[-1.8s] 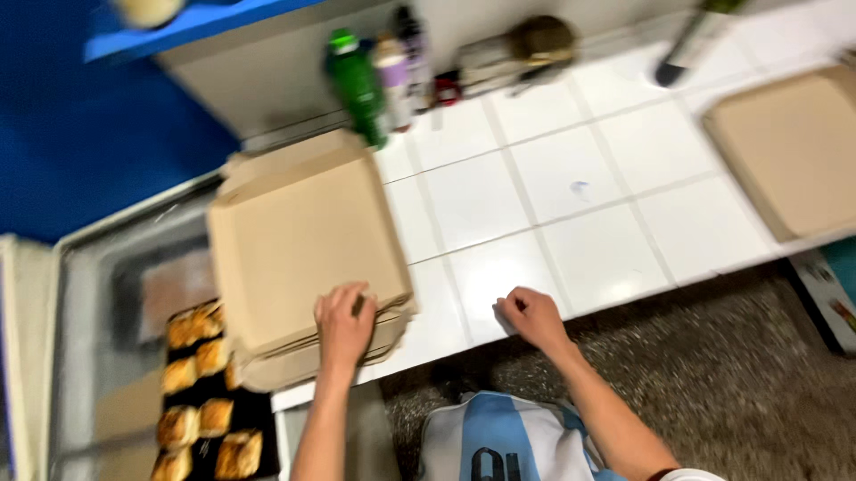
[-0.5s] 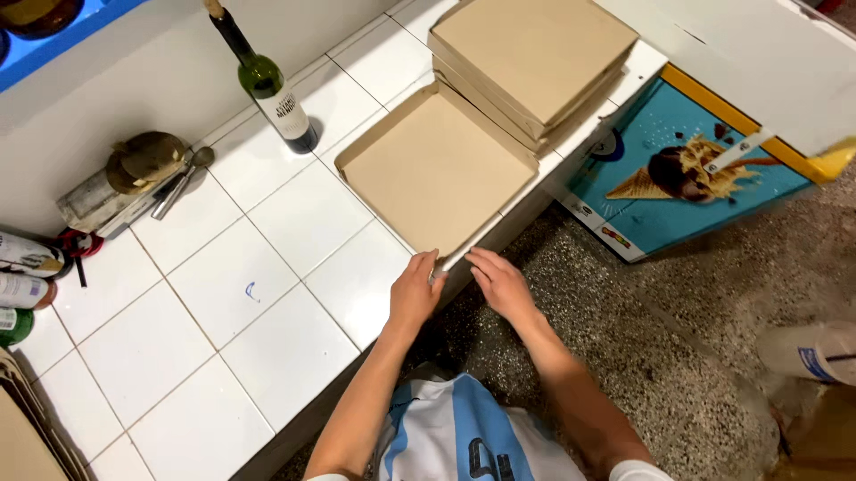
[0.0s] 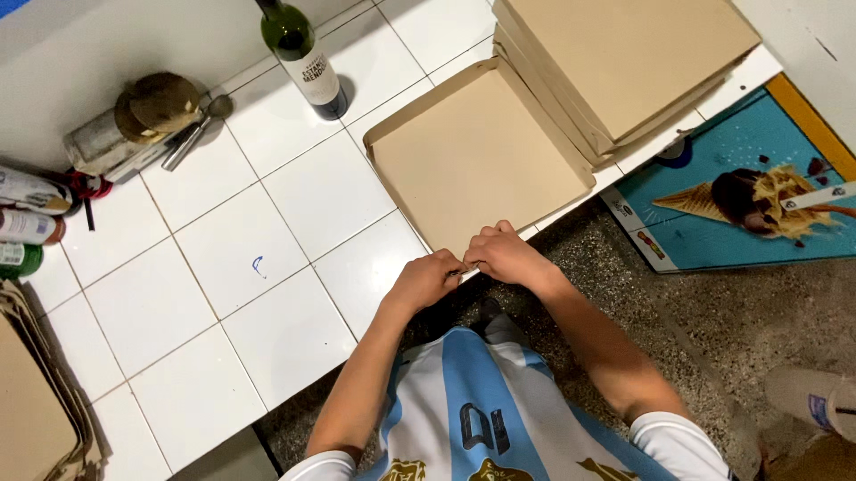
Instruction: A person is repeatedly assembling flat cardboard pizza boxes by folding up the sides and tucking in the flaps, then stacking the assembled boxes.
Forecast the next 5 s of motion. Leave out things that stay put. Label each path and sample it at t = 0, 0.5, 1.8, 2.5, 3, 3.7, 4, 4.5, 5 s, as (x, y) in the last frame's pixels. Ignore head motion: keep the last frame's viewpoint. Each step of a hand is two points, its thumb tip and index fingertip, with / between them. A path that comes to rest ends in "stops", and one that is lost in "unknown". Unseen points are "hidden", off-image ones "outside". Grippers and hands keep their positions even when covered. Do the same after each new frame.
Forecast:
brown cardboard pizza box tray: (476, 162) (476, 162) (472, 166) (469, 174) (412, 196) (418, 179) stops
left hand: (457, 278)/(464, 272) (460, 278)/(455, 273) (455, 283)/(456, 278) (448, 295)/(448, 274) (441, 284)/(440, 281) (394, 299)/(393, 280) (395, 297)/(397, 290) (402, 299)/(400, 293) (408, 298)/(407, 298)
right hand: (479, 267)/(476, 266) (483, 265)/(475, 269) (471, 260)/(464, 259) (495, 282)/(490, 279) (508, 241)/(495, 244) (499, 238)/(494, 234) (436, 295)/(423, 279) (426, 291)/(423, 292) (423, 291)/(427, 288)

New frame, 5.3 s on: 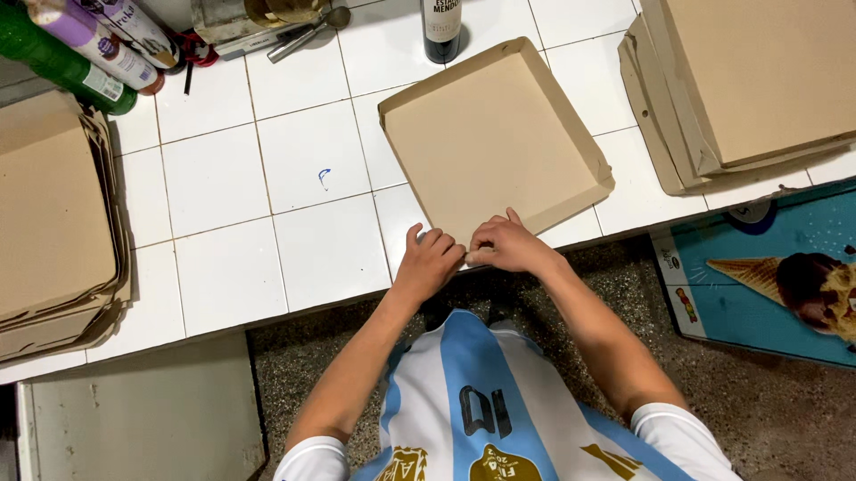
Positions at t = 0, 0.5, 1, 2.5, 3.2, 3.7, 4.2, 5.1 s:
brown cardboard pizza box tray: (494, 147) (490, 145) (495, 142) (514, 151) (515, 141) (511, 137) (515, 137) (519, 148)
left hand: (457, 257)/(456, 253) (455, 253)/(452, 255) (449, 257)/(447, 258) (452, 245)/(454, 231) (472, 257)/(463, 247) (472, 255)/(460, 255) (480, 267)/(463, 258) (504, 237)/(498, 235)
right hand: (468, 257)/(474, 253) (469, 253)/(474, 255) (469, 248)/(471, 248) (557, 241)/(547, 232) (488, 255)/(488, 254) (482, 242)/(484, 247) (487, 252)/(492, 249) (522, 250)/(519, 236)

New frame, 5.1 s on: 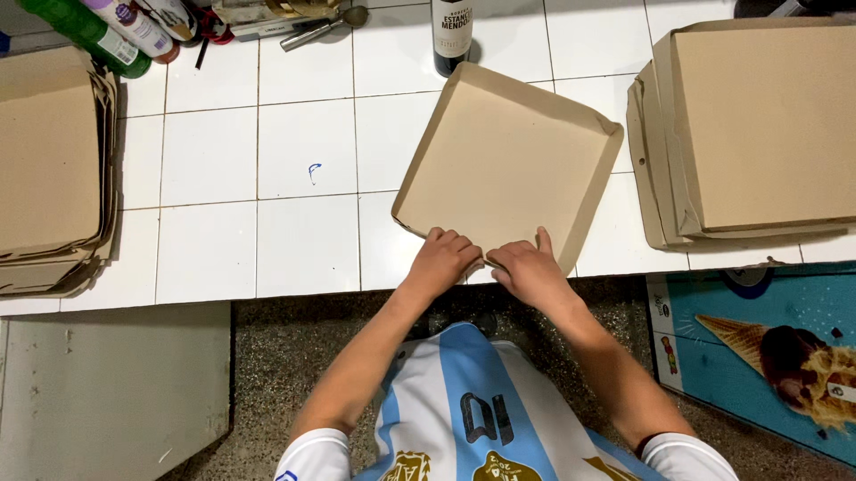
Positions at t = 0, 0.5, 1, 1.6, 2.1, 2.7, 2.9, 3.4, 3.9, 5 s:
brown cardboard pizza box tray: (508, 174) (522, 163) (522, 158) (519, 157) (512, 162) (507, 163) (506, 161) (500, 163) (497, 161) (496, 180)
left hand: (480, 259)/(474, 256) (454, 259)/(452, 254) (476, 268)/(466, 261) (477, 271)/(467, 268) (475, 278)/(474, 274) (480, 282)/(481, 277) (482, 279)/(480, 275) (488, 283)/(486, 280) (486, 302)/(484, 297) (391, 231)/(395, 222)
right hand: (495, 275)/(495, 260) (530, 261)/(530, 251) (491, 267)/(487, 267) (492, 267)/(487, 265) (503, 273)/(491, 276) (506, 273)/(498, 267) (503, 270)/(497, 266) (509, 268)/(504, 265) (518, 274)/(517, 273) (563, 273)/(564, 275)

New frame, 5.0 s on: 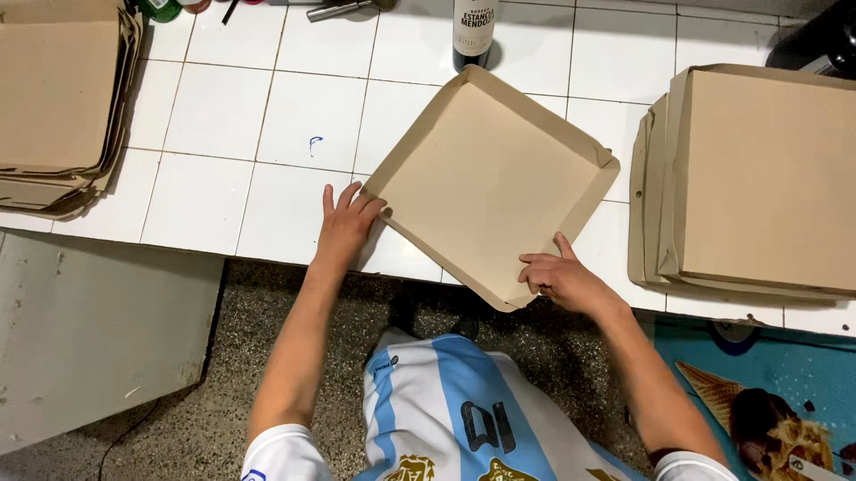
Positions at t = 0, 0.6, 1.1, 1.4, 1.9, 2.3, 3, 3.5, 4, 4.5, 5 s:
brown cardboard pizza box tray: (490, 184) (449, 179) (389, 188) (370, 188) (339, 160) (219, 116) (44, 85) (46, 90) (57, 96) (40, 88) (40, 88)
left hand: (377, 215)/(383, 207) (360, 243)/(359, 244) (315, 248)/(317, 243) (274, 231)/(258, 196) (232, 206)/(240, 195) (109, 200)/(111, 187) outside outside outside outside (92, 203)/(103, 190)
right hand: (538, 289)/(538, 291) (548, 263)/(525, 219) (463, 249)/(487, 224) (437, 257)/(449, 228) (414, 224)/(434, 197) (316, 175)/(338, 137) (78, 129)/(102, 88) (115, 147)/(115, 99) (81, 162)/(124, 124) (76, 148)/(103, 126) (217, 261)/(220, 282)

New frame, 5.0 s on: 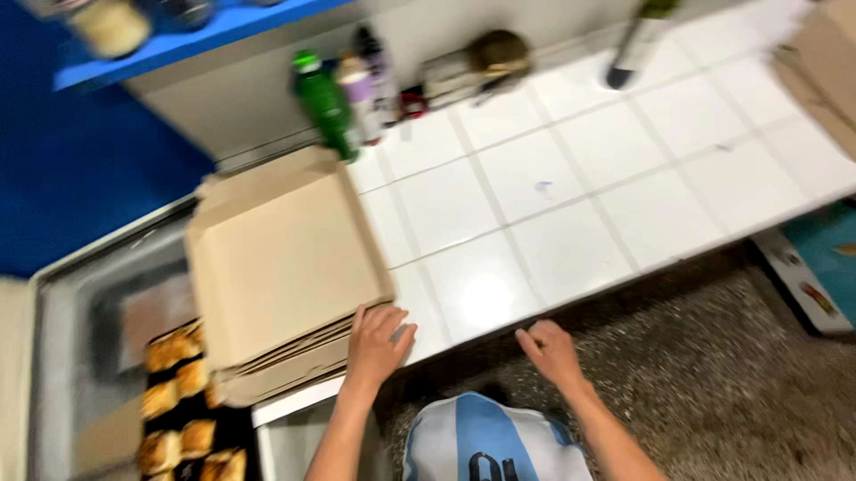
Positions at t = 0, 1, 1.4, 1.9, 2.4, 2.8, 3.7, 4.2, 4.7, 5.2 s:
brown cardboard pizza box lid: (839, 53) (839, 53) (839, 53) (839, 53) (827, 82) (816, 85) (852, 59) (806, 56) (678, 151) (646, 212)
left hand: (416, 327)/(408, 314) (688, 292)/(680, 268) (837, 238)/(817, 220) outside outside outside outside outside (695, 203)/(678, 189) (647, 202)/(622, 204)
right hand: (520, 333)/(532, 351) (696, 435)/(714, 459) (811, 348)/(837, 369) outside outside outside outside outside outside (788, 163)/(757, 151)

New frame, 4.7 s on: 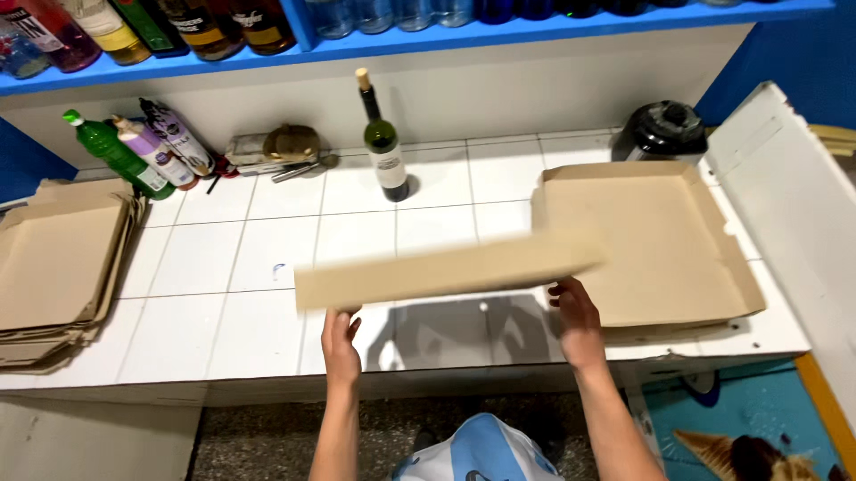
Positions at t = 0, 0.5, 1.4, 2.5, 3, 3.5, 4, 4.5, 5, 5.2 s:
brown cardboard pizza box lid: (448, 270) (409, 319) (390, 300) (392, 307) (394, 306) (389, 305) (386, 281) (374, 275) (360, 266) (360, 270)
left hand: (348, 320)/(352, 303) (321, 306)/(329, 301) (426, 370)/(423, 357) (444, 376)/(451, 371) (442, 366)/(437, 376) (441, 376)/(440, 375) (410, 374)/(410, 374) (376, 353)/(359, 363) (381, 320)/(369, 323) (432, 310)/(421, 298)
right hand: (558, 308)/(549, 290) (484, 312)/(483, 292) (459, 361)/(457, 357) (460, 382)/(454, 377) (464, 381)/(458, 377) (466, 388)/(462, 387) (433, 387)/(422, 382) (477, 302)/(470, 286) (458, 298)/(451, 287) (458, 294)/(450, 284)

